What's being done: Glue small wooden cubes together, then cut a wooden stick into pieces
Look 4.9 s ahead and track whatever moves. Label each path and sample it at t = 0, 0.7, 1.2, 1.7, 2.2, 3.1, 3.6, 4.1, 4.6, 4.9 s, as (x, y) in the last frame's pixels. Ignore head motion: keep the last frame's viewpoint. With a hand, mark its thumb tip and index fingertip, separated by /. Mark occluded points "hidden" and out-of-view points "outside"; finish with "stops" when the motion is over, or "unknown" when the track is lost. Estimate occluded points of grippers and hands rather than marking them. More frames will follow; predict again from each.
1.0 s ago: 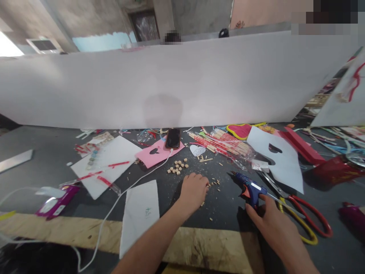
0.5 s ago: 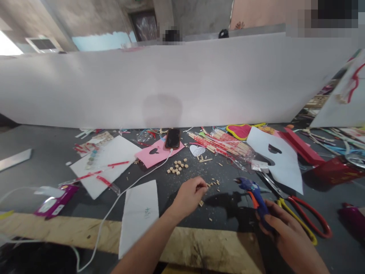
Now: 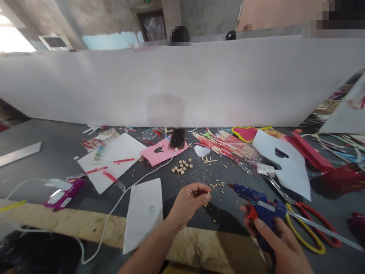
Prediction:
blue hot glue gun: (261, 207) (247, 213) (247, 214) (248, 214) (248, 215) (256, 195) stops
cluster of glued wooden pieces: (205, 205) (205, 205) (205, 205) (205, 205) (205, 205) (205, 205) (204, 204) (213, 209) (219, 215) (221, 221)
small wooden piece: (209, 193) (207, 194) (207, 195) (208, 195) (207, 195) (198, 196) (196, 198) (208, 205) (217, 214) hidden
left hand: (211, 195)/(211, 192) (209, 195)/(207, 192) (211, 197)/(206, 195) (211, 197)/(206, 195) (210, 196)/(206, 194) (200, 198)/(198, 197) (196, 198)/(195, 198) (207, 206)/(207, 205) (215, 213)/(217, 215) (217, 217)/(222, 222)
right hand: (256, 217)/(251, 211) (244, 228)/(236, 229) (247, 228)/(238, 230) (246, 230)/(238, 230) (246, 229)/(239, 231) (263, 201)/(267, 213) (209, 205)/(199, 200) (215, 207)/(214, 209) (222, 214)/(219, 214) (224, 216)/(218, 215)

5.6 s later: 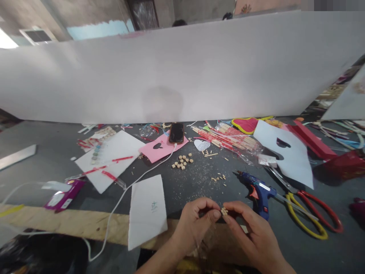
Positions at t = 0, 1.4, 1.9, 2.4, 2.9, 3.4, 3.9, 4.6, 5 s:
cluster of glued wooden pieces: (225, 212) (224, 216) stops
left hand: (219, 211)/(220, 213) (223, 214)/(221, 217) (224, 214)/(221, 215) (226, 218)/(220, 217) (225, 214)/(221, 218) (224, 213)/(224, 215) (224, 211)/(224, 219) (228, 218)/(226, 219) (227, 217)/(223, 217)

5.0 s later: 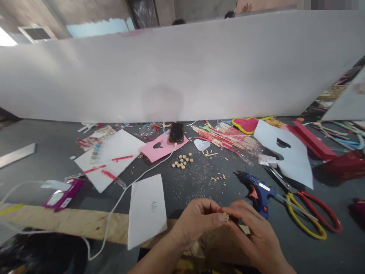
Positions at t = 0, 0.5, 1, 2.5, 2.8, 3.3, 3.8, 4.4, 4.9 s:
cluster of glued wooden pieces: (226, 217) (224, 216) hidden (222, 210) (220, 206) (219, 207) (222, 214) stops
left hand: (227, 217)/(223, 216) (226, 215)/(224, 214) (226, 215)/(222, 213) (227, 218)/(225, 209) (225, 212)/(223, 205) (223, 211)/(219, 209) (220, 209)/(219, 216) (220, 210)/(221, 212) (224, 218)/(221, 215)
right hand: (229, 219)/(223, 213) (228, 216)/(220, 208) (225, 217)/(218, 210) (227, 215)/(221, 208) (229, 212)/(225, 190) (231, 213)/(227, 202) (227, 217)/(219, 206) stops

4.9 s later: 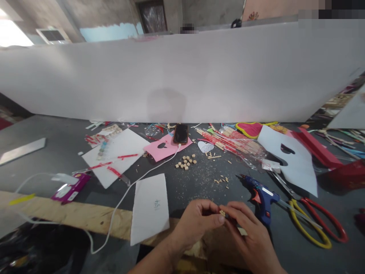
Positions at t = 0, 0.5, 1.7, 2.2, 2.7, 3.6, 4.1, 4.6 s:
cluster of glued wooden pieces: (222, 214) (222, 214) (180, 162) (177, 166) stops
left hand: (226, 219)/(224, 217) (227, 223)/(223, 214) (181, 159)/(184, 158) (179, 156)/(182, 156) (195, 170)/(197, 164) (220, 180)/(222, 184) (219, 191)/(218, 189) (206, 193)/(209, 195)
right hand: (228, 218)/(221, 207) (229, 219)/(221, 209) (232, 218)/(227, 208) (231, 219)/(226, 209) (234, 216)/(228, 208) (238, 220)/(229, 214) (236, 217)/(229, 210) (234, 213)/(230, 205)

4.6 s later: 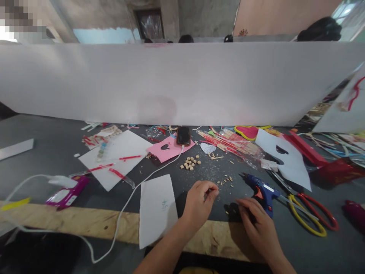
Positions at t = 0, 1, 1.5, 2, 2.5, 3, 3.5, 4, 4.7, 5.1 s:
blue hot glue gun: (263, 190) (263, 190) (263, 190) (263, 190) (263, 190) (263, 190) (263, 190) (263, 190) (261, 192) (275, 190)
small wooden piece: hidden hidden hidden hidden (228, 180) (227, 182) (222, 181) (222, 186) hidden hidden
left hand: (216, 190)/(219, 192) (213, 191)/(217, 191) (222, 191)/(228, 192) (216, 170)/(220, 170) (226, 185)/(229, 182) (231, 184)/(229, 188) (220, 181)/(222, 182) (221, 185)/(221, 187) (223, 189)/(226, 191) (218, 181)/(223, 182)
right hand: (242, 208)/(237, 202) (239, 212)/(234, 209) (246, 195)/(242, 194) (242, 188)/(238, 188) (233, 181)/(230, 177) (232, 187)/(227, 180) (242, 179)/(238, 175) (254, 197)/(246, 191) (263, 202)/(271, 207) (274, 201)/(275, 200)

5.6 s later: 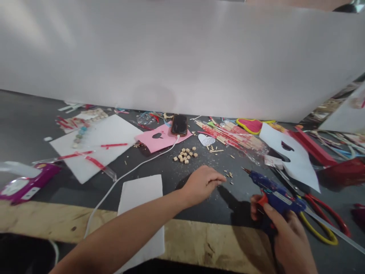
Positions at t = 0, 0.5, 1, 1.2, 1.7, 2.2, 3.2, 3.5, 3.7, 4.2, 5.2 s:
blue hot glue gun: (275, 196) (261, 201) (259, 200) (259, 200) (259, 201) (259, 201) (277, 182) (272, 182) (268, 183) stops
small wooden piece: hidden hidden hidden hidden hidden hidden hidden hidden hidden (230, 174) (226, 181)
left hand: (221, 181)/(228, 183) (225, 178)/(224, 176) (225, 179)/(223, 176) (225, 179)/(223, 177) (224, 179)/(223, 177) (224, 178)/(223, 176) (223, 178)/(222, 175) (222, 177)/(222, 174) (222, 176)/(222, 174) (222, 175)/(222, 174) (225, 181)/(224, 179)
right hand: (263, 201)/(258, 199) (258, 210)/(247, 210) (256, 210)/(247, 213) (255, 209)/(248, 214) (255, 210)/(247, 217) (254, 212)/(247, 219) (284, 179)/(280, 193) unknown

